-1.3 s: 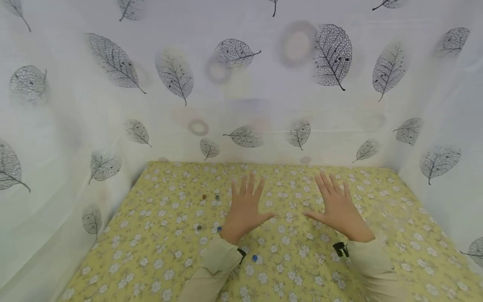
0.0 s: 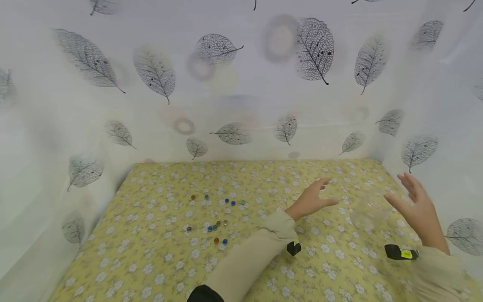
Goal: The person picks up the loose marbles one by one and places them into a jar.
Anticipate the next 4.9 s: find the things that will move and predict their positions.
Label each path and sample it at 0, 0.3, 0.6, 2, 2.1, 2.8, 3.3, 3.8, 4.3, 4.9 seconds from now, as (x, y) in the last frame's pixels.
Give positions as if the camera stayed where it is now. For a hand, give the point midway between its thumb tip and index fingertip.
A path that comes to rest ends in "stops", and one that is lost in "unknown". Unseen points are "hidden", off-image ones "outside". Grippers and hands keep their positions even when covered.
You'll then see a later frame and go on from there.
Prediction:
clear glass jar: (370, 213) (370, 213) (370, 213) (358, 207) (354, 206) (322, 203) (300, 208) (286, 214) (279, 217) (277, 217)
left hand: (336, 189) (349, 194) (354, 198) (357, 196) (354, 195) (320, 194) (298, 199) (283, 207) (277, 211) (274, 212)
right hand: (398, 184) (390, 195) (382, 200) (364, 200) (359, 199) (325, 197) (302, 201) (287, 208) (280, 211) (280, 215)

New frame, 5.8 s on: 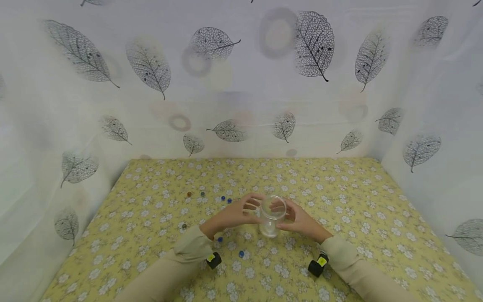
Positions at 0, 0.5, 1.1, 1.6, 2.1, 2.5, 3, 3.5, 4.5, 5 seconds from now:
amber marble: (189, 194) (189, 194) (189, 194) (189, 194) (189, 194) (189, 194) (190, 194) (190, 194) (188, 186) (206, 186)
left hand: (263, 209) (244, 214) (209, 206) (189, 198) (187, 193) (189, 192) (190, 195) (192, 195) (188, 187) (206, 186)

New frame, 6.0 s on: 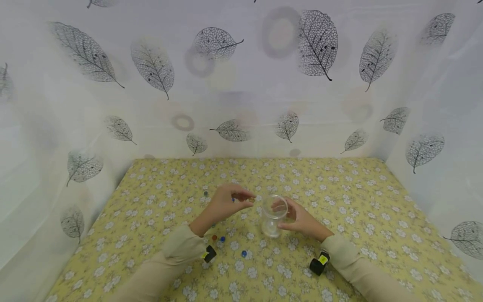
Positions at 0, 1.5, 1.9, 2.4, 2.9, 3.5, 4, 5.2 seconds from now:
amber marble: (252, 200) (271, 205) hidden hidden hidden hidden hidden hidden
left hand: (255, 201) (272, 204) (258, 203) (226, 196) (206, 191) (203, 192) (204, 194) (207, 195)

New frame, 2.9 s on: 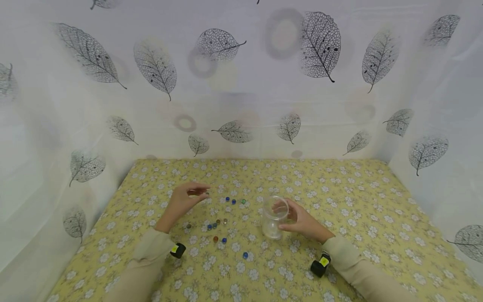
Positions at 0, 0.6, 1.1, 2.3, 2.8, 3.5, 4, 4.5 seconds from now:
blue-green marble: (208, 195) (208, 195) (208, 195) (208, 194) (208, 194) (206, 190) (215, 190) (232, 195)
left hand: (208, 192) (205, 193) (206, 195) (208, 196) (208, 196) (206, 192) (216, 191) (233, 197)

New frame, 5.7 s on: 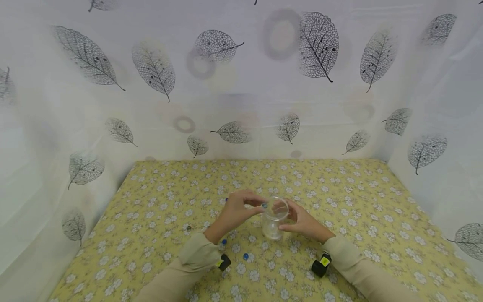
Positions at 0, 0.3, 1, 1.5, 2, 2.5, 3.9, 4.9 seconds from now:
blue-green marble: (265, 206) (266, 205) (273, 226) hidden hidden hidden hidden hidden
left hand: (266, 207) (267, 207) (267, 208) (254, 205) (235, 206) (221, 209) (192, 227) (192, 230)

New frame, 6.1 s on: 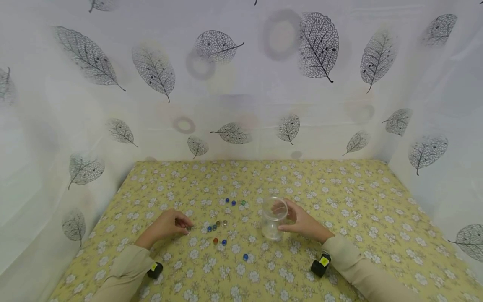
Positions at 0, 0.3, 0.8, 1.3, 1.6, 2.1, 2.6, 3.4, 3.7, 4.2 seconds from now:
dark gray-brown marble: (189, 228) (189, 227) (189, 218) (198, 211) (207, 207) (223, 203) (237, 203) (252, 203) (259, 204) (267, 206)
left hand: (190, 231) (190, 229) (190, 220) (198, 212) (207, 209) (223, 204) (238, 204) (254, 205) (260, 205) (268, 207)

